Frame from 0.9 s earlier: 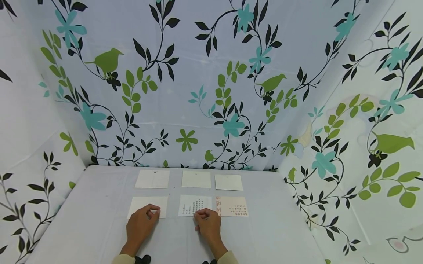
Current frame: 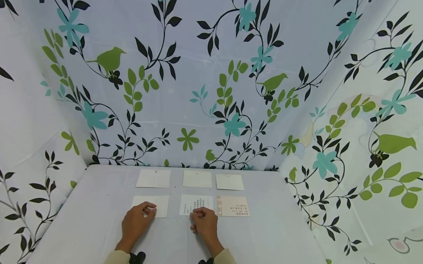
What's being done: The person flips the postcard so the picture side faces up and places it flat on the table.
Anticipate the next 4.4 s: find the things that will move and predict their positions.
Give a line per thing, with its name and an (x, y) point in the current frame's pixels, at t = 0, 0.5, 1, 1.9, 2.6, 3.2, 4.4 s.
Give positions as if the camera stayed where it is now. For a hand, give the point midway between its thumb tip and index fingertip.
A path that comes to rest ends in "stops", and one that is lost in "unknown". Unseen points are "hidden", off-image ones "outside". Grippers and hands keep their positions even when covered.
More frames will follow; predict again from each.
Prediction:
left hand: (153, 208) (150, 205) (145, 205) (135, 205) (132, 207) (131, 208) (128, 205)
right hand: (189, 213) (184, 211) (179, 211) (169, 211) (162, 212) (162, 210) (162, 208)

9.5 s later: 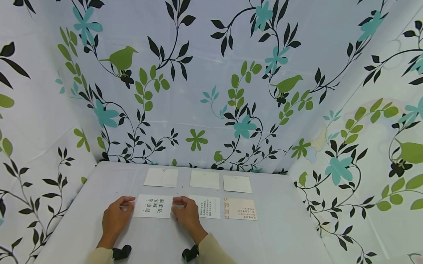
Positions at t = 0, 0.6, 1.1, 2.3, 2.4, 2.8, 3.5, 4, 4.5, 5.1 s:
left hand: (130, 201) (132, 197) (135, 192) (139, 184) (139, 183) (141, 181) stops
right hand: (170, 203) (170, 200) (171, 195) (172, 186) stops

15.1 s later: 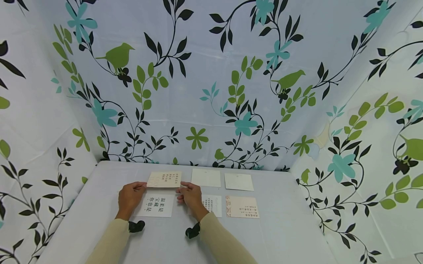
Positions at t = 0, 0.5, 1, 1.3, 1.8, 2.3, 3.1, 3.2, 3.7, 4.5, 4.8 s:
left hand: (142, 185) (143, 185) (143, 185) (143, 186) (145, 184) (150, 186) (152, 186) (152, 186) (157, 185) (166, 183) (168, 184)
right hand: (177, 185) (176, 184) (175, 184) (175, 185) (177, 184) (180, 184) (181, 186) (182, 186) (187, 185) (192, 184) (193, 185)

